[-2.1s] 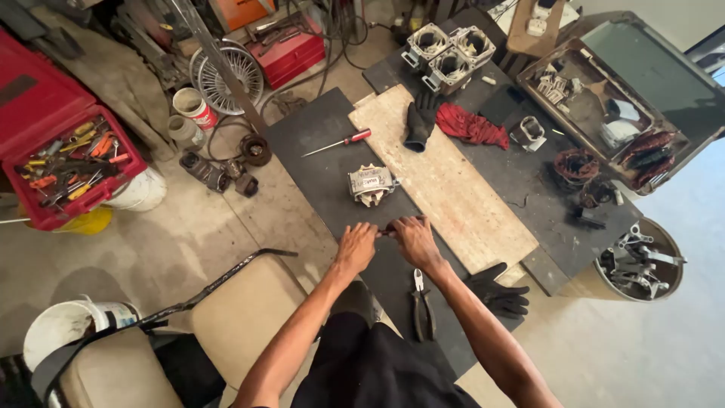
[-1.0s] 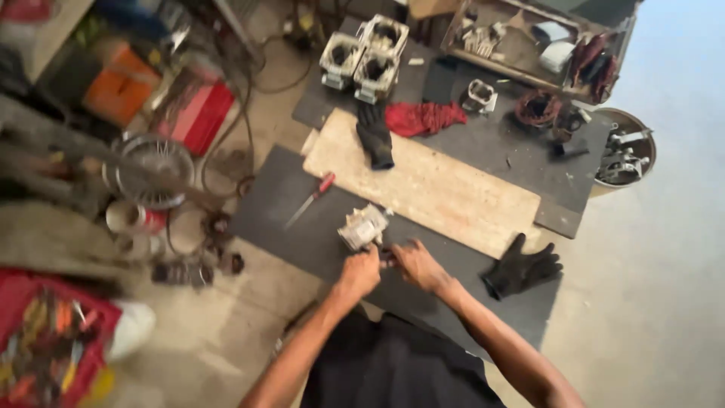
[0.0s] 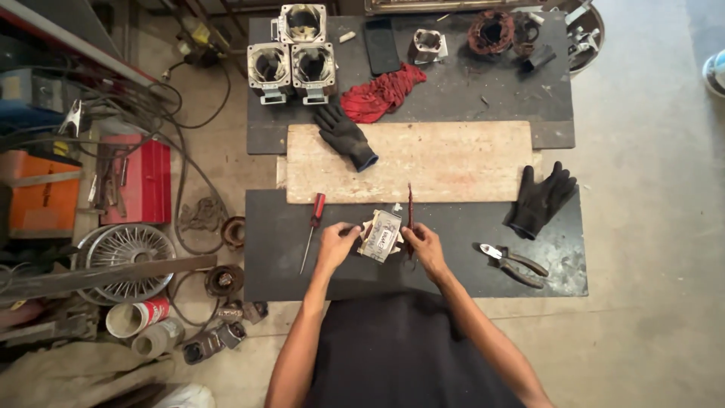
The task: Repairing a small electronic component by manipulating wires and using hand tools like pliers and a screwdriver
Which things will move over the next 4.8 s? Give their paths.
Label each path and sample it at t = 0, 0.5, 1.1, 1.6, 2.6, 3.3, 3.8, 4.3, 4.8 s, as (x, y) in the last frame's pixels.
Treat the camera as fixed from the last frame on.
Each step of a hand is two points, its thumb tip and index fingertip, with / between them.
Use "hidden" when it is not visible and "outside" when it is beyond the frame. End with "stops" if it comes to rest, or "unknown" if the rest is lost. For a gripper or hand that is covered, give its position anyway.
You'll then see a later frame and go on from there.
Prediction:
rod wound with copper wire: (410, 221) (502, 237) (485, 233) stops
left hand: (361, 227)/(358, 226) (355, 234)/(353, 231) (356, 231)/(356, 229) (362, 226)/(359, 223) (358, 223)/(359, 225) (366, 239)/(368, 233) (366, 224)/(361, 221) (365, 242)/(363, 236) (359, 221)/(360, 223)
right hand: (401, 229)/(403, 231) (496, 238)/(496, 237) (414, 250)/(415, 245) (404, 232)/(404, 229) (395, 234)/(394, 227) (401, 245)/(407, 237) (397, 234)/(398, 225) (410, 238)/(411, 231) (399, 233)/(401, 227)

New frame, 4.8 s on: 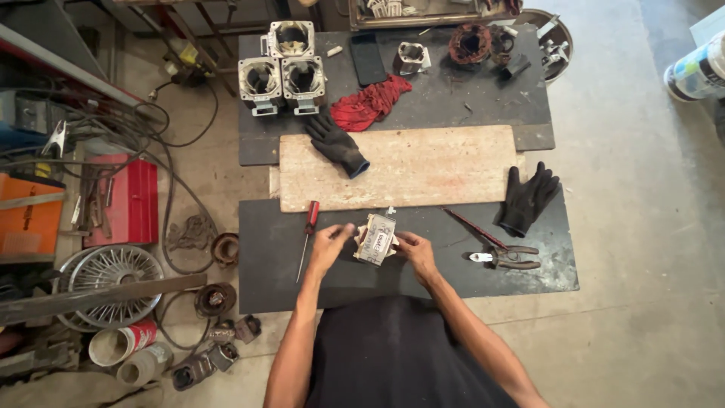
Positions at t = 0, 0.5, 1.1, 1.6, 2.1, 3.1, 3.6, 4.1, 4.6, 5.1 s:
left hand: (352, 226)/(352, 228) (359, 247)/(358, 242) (347, 233)/(347, 230) (354, 237)/(351, 234) (358, 239)/(358, 233) (359, 245)/(360, 239) (356, 230)/(354, 227) (359, 245)/(357, 239) (351, 231)/(353, 226) (360, 243)/(359, 236)

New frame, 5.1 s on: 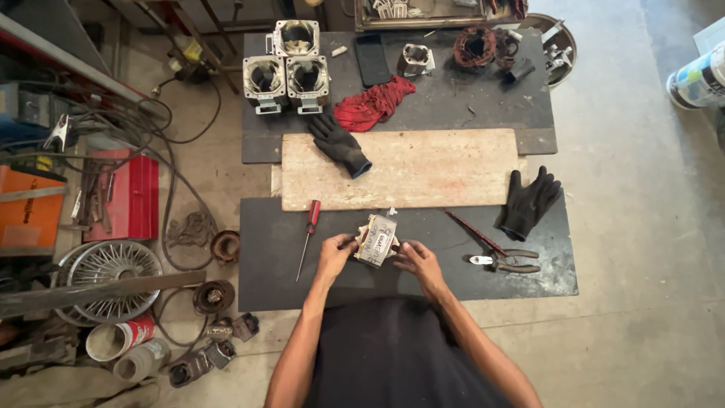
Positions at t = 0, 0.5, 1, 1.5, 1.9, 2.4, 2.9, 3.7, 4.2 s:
right hand: (404, 244)/(401, 241) (395, 248)/(402, 241) (398, 249)/(405, 242) (388, 246)/(388, 234) (396, 247)/(400, 242) (390, 248)/(399, 241) (398, 247)/(403, 241) (400, 243)/(398, 236) (391, 253)/(400, 244)

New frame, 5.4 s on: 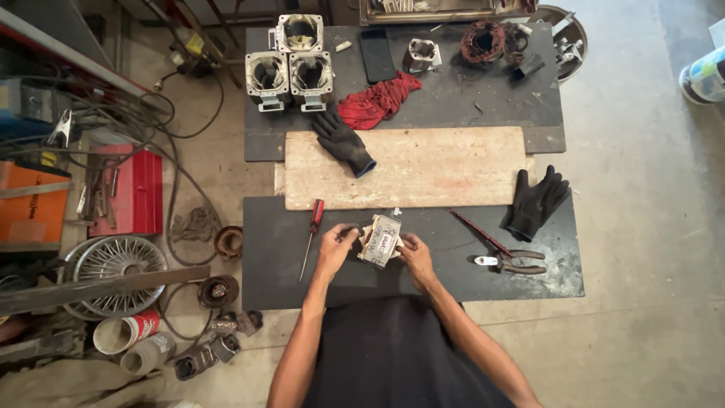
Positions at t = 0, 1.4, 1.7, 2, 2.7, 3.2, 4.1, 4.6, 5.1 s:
loose tangle of thin copper wire: hidden hidden hidden (409, 235) (411, 236) (409, 241) (422, 264) (471, 245) (453, 257)
left hand: (356, 230)/(357, 225) (355, 236)/(358, 231) (349, 232)/(350, 227) (340, 240)/(343, 234) (335, 240)/(339, 236) (336, 242)/(340, 237) (348, 242)/(353, 236) (344, 249)/(348, 242) (415, 296)/(412, 269)
right hand: (392, 245)/(395, 234) (417, 237)/(424, 233) (414, 240)/(416, 235) (397, 251)/(402, 223) (395, 247)/(406, 231) (401, 245)/(408, 236) (416, 252)/(418, 256) (484, 228)/(484, 224) (488, 253)/(489, 244)

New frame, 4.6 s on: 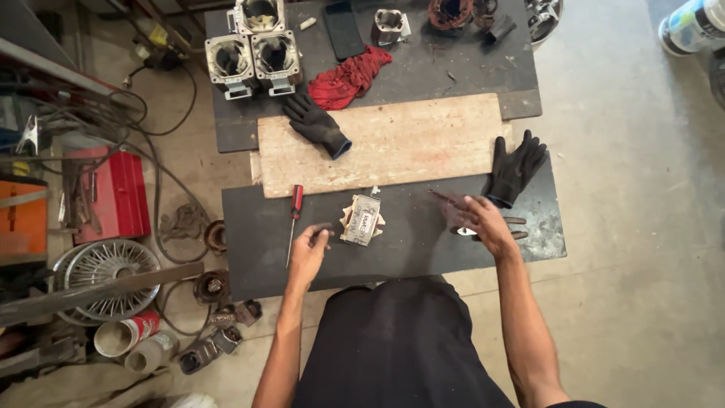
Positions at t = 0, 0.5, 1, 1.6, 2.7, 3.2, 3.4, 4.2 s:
rod wound with copper wire: (453, 203) (453, 203) (453, 203) (453, 203) (584, 172) outside outside outside
loose tangle of thin copper wire: (453, 216) (435, 230) (458, 216) (415, 259) (438, 279) (572, 312) (615, 336) outside
left hand: (326, 232)/(330, 225) (401, 272)/(397, 246) (404, 298)/(394, 304) (359, 308)/(349, 311) (429, 276)/(420, 271) (563, 297)/(554, 292) (590, 327)/(616, 323) outside
right hand: (464, 198)/(465, 195) (469, 223)/(470, 213) (464, 212)/(449, 207) (483, 198)/(480, 189) (546, 181)/(549, 178) outside/(721, 209) outside outside

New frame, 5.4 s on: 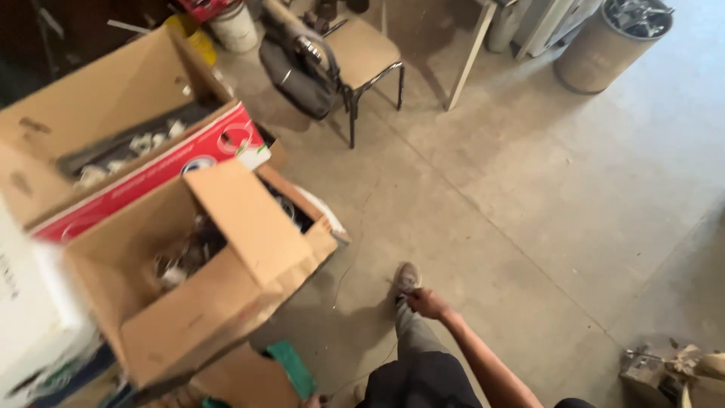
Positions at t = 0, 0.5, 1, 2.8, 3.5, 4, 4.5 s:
rod wound with copper wire: (408, 295) (374, 392) outside hidden outside outside outside
loose tangle of thin copper wire: hidden hidden hidden (488, 366) (448, 400) outside outside
right hand: (406, 295)/(407, 298) (366, 395)/(379, 396) (477, 391)/(472, 396) unknown

